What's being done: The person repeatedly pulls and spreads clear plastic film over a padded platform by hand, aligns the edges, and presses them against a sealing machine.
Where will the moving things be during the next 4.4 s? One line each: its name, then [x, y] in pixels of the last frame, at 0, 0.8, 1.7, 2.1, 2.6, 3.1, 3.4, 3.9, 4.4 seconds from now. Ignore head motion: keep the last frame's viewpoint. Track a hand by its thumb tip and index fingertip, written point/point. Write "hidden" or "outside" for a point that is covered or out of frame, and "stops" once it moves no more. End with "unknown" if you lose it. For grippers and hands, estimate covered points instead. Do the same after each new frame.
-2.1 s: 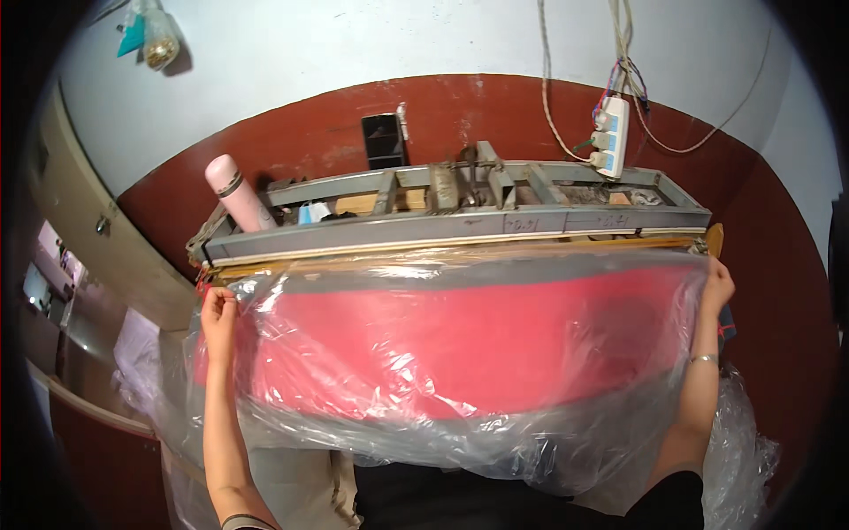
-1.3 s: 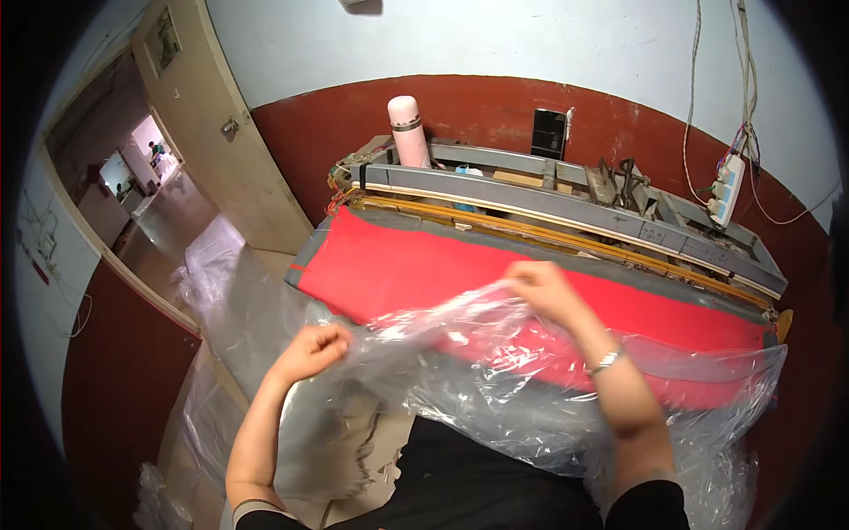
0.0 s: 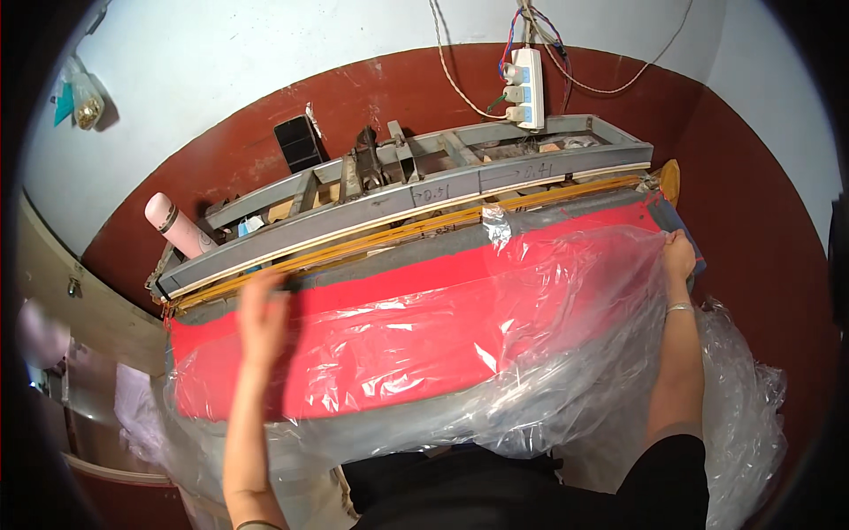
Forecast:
clear plastic film sheet: [491, 351] [505, 357] [516, 344] [447, 345] [449, 349] [439, 380] [413, 407] [411, 414] [405, 400]
left hand: [282, 297]/[281, 277] [498, 336]/[493, 316] [387, 260]/[390, 260] [289, 265]/[292, 273] [276, 273]/[277, 277] [301, 314]/[293, 308] [298, 356]/[287, 343] [306, 387]/[300, 390] [185, 431]/[187, 431]
right hand: [673, 234]/[675, 240] [665, 231]/[669, 237] [668, 213]/[662, 219] [548, 192]/[552, 197] [552, 197]/[558, 202] [558, 204]/[563, 191] [324, 336]/[312, 320] [313, 332]/[305, 328] [635, 202]/[631, 206]

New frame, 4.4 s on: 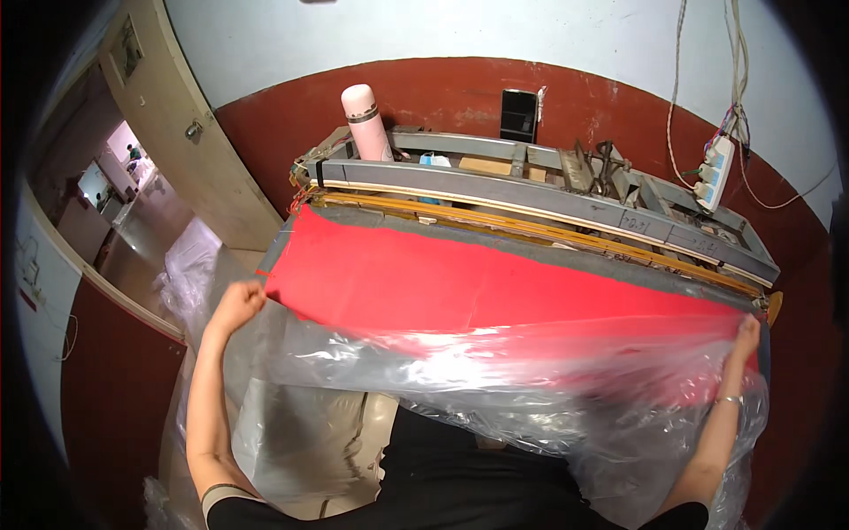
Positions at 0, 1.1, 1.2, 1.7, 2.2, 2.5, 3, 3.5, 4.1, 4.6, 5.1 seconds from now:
clear plastic film sheet: [517, 384] [509, 355] [514, 360] [581, 392] [623, 409] [520, 407] [515, 394] [509, 364] [509, 366] [542, 375] [552, 342]
left hand: [267, 310]/[269, 310] [298, 241]/[279, 228] [292, 237]/[282, 227] [600, 428]/[609, 422] [616, 515]/[629, 515] [341, 353]/[370, 320] [277, 298]/[290, 296] [381, 283]/[381, 248] [405, 267]/[401, 244] [412, 238]/[407, 235] [338, 204]/[340, 209]
right hand: [744, 312]/[739, 315] [766, 351]/[766, 358] [764, 351]/[764, 357] [761, 341]/[755, 348] [759, 338]/[755, 345] [759, 341]/[756, 346] [764, 345]/[762, 350] [764, 343]/[761, 352] [771, 352]/[765, 359] [784, 381]/[777, 383] [745, 289]/[741, 296]

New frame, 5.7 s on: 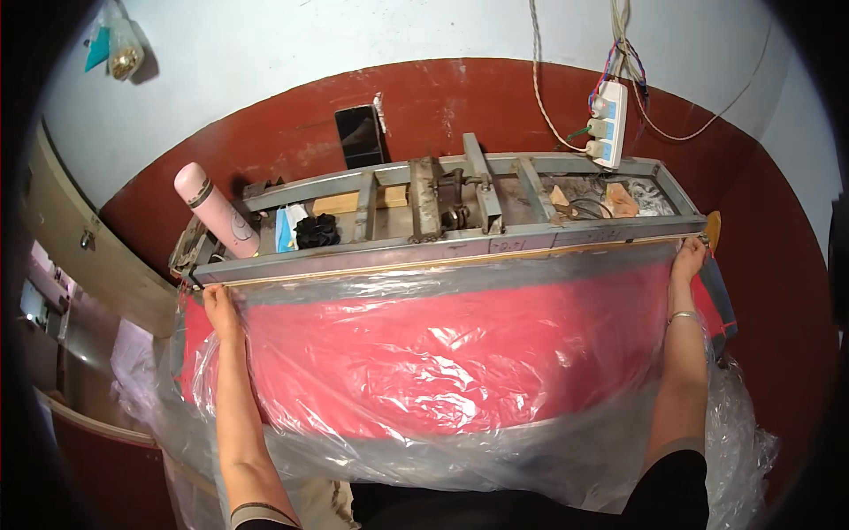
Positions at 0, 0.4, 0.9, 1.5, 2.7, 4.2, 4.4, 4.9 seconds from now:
clear plastic film sheet: [458, 378] [425, 397] [452, 391] [474, 411] [486, 402] [471, 387] [461, 391] [431, 455]
left hand: [216, 288]/[217, 289] [185, 340]/[178, 338] [269, 438]/[262, 416] [331, 467]/[333, 456] [326, 317]/[316, 310] [256, 303]/[252, 301] [273, 314]/[268, 316] [350, 385]/[342, 381]
right hand: [686, 234]/[689, 233] [463, 282]/[470, 262] [646, 286]/[650, 292] [675, 292]/[679, 299] [707, 324]/[707, 327] [652, 245]/[651, 249] [682, 290]/[684, 298] [506, 331]/[508, 300]

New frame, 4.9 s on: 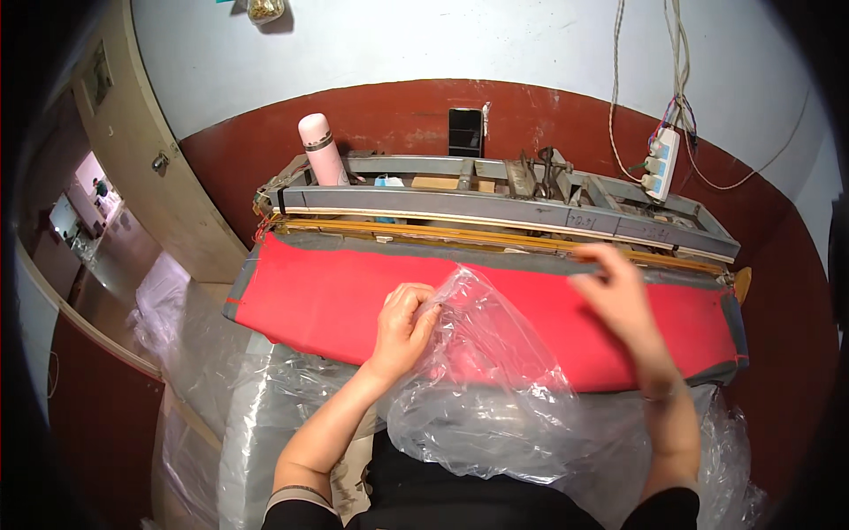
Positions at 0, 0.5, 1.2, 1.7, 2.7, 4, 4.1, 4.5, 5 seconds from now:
clear plastic film sheet: [491, 391] [531, 387] [474, 361] [539, 372] [588, 404] [495, 373] [495, 370] [502, 380] [520, 385]
left hand: [438, 308]/[434, 302] [378, 420]/[376, 420] [313, 283]/[300, 261] [299, 238]/[294, 229] [558, 423]/[555, 424] [290, 323]/[287, 300] [311, 317]/[307, 303] [404, 327]/[396, 290] [392, 278]/[387, 272]
right hand: [579, 285]/[584, 261] [626, 252]/[618, 255] [743, 324]/[738, 330] [730, 323]/[727, 332] [729, 321]/[729, 328] [731, 320]/[732, 328] [733, 321]/[733, 329] [737, 322]/[734, 328] [763, 334]/[758, 331]

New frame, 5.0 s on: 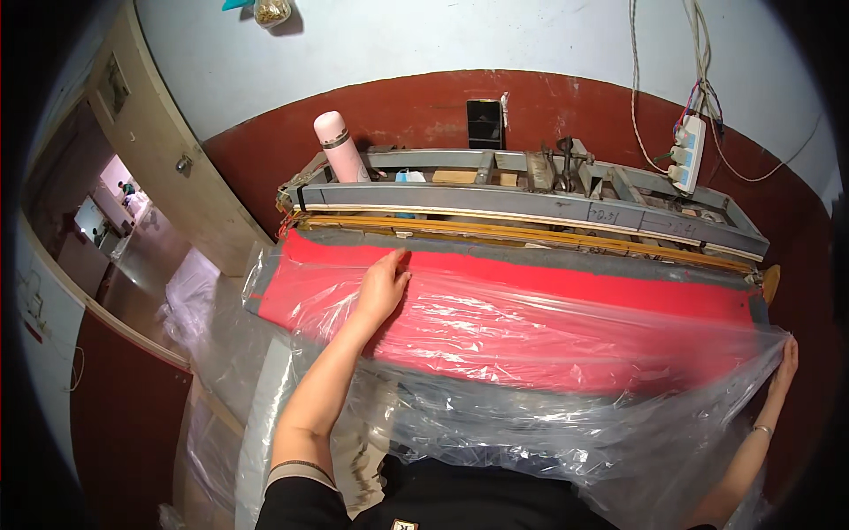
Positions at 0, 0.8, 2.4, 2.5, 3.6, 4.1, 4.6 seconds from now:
clear plastic film sheet: [537, 384] [540, 343] [557, 399] [556, 400] [544, 387] [551, 388] [549, 380]
left hand: [410, 274]/[405, 269] [356, 220]/[354, 227] [405, 412]/[415, 382] [410, 426]/[421, 401] [364, 358]/[361, 362] [414, 297]/[415, 302] [407, 289]/[404, 281]
right hand: [790, 338]/[786, 333] [731, 264]/[731, 271] [751, 328]/[753, 337] stops

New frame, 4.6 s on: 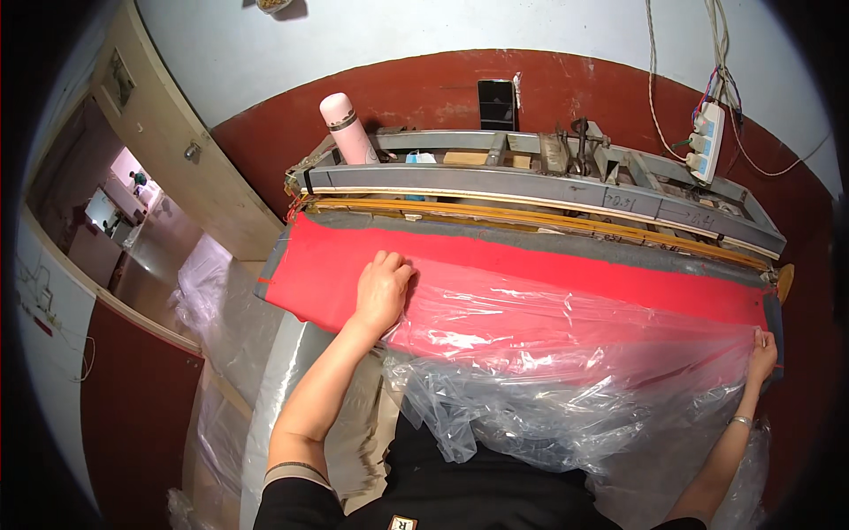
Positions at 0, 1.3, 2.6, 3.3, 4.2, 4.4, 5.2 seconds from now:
clear plastic film sheet: [557, 371] [543, 335] [605, 415] [675, 491] [707, 457] stops
small tan block: [655, 200] [655, 200] hidden hidden hidden hidden [657, 259]
left hand: [413, 274]/[411, 266] [351, 205]/[349, 208] [540, 422]/[552, 411] [570, 337]/[584, 331] [541, 248]/[546, 249] stops
right hand: [762, 329]/[761, 340] [737, 257]/[739, 262] outside unknown

